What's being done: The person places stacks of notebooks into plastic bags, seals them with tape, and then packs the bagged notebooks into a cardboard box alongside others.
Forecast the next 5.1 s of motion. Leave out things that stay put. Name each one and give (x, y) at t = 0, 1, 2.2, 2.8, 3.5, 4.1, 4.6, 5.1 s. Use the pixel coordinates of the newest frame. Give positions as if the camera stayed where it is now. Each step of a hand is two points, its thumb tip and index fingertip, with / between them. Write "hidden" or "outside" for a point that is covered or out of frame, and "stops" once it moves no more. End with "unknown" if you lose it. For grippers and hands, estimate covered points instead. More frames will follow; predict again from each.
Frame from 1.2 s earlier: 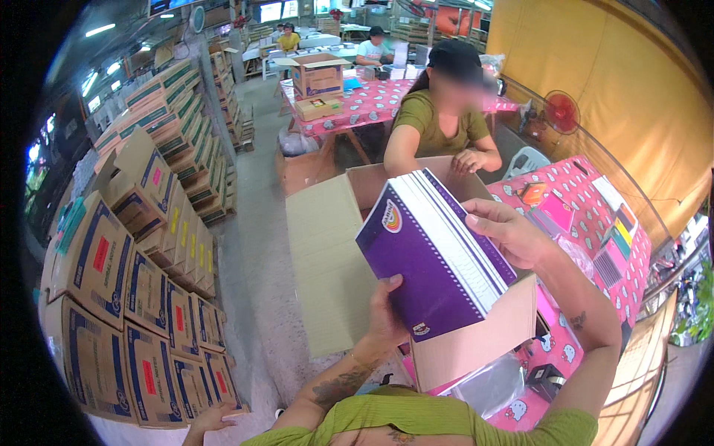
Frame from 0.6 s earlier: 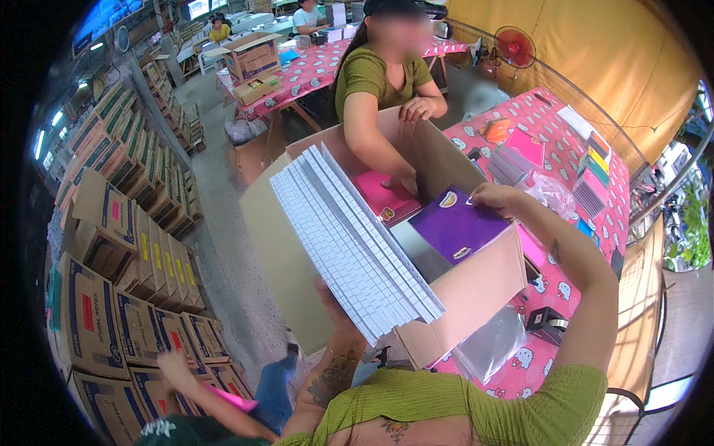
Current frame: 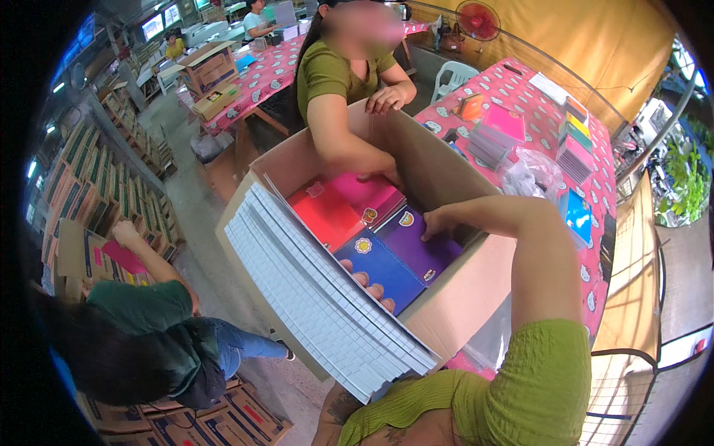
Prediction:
stack of purple spiral notebooks: (326, 295) (344, 275) (367, 263) (364, 260) (365, 258) (355, 253) (400, 251) (559, 374)
stack of purple spiral notebooks: (418, 243) (416, 241) (440, 231) hidden hidden (462, 181) (618, 293) (566, 431)
left hand: (325, 285)/(343, 260) (329, 302)/(355, 278) (336, 310)/(372, 273) (328, 311)/(360, 275) (338, 304)/(373, 262) (332, 300)/(364, 261) (362, 297)/(392, 272) (540, 383)/(544, 368)
right hand: (421, 244)/(422, 237) (409, 230)/(421, 230) (415, 224)/(421, 240) (423, 229)/(424, 236) (432, 224)/(431, 226) (484, 175)/(465, 154) (635, 291)/(626, 267) outside/(568, 435)

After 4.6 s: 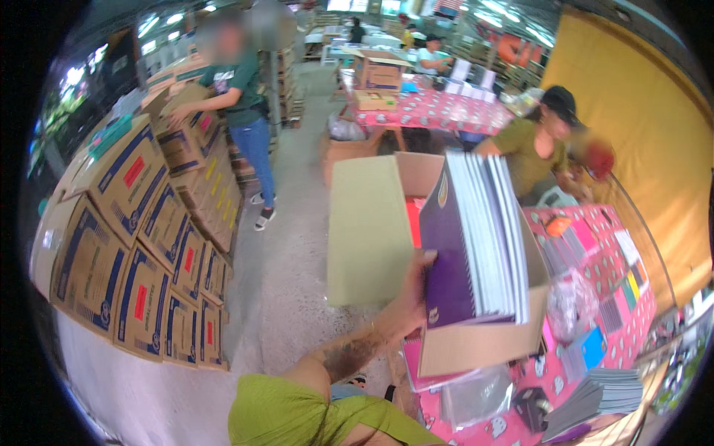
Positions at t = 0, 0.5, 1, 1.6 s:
stack of purple spiral notebooks: (474, 240) (515, 444) outside (548, 437)
stack of purple spiral notebooks: (597, 404) outside outside outside
left hand: (434, 253)/(458, 254) (499, 436)/(506, 429) outside (545, 441)/(541, 431)

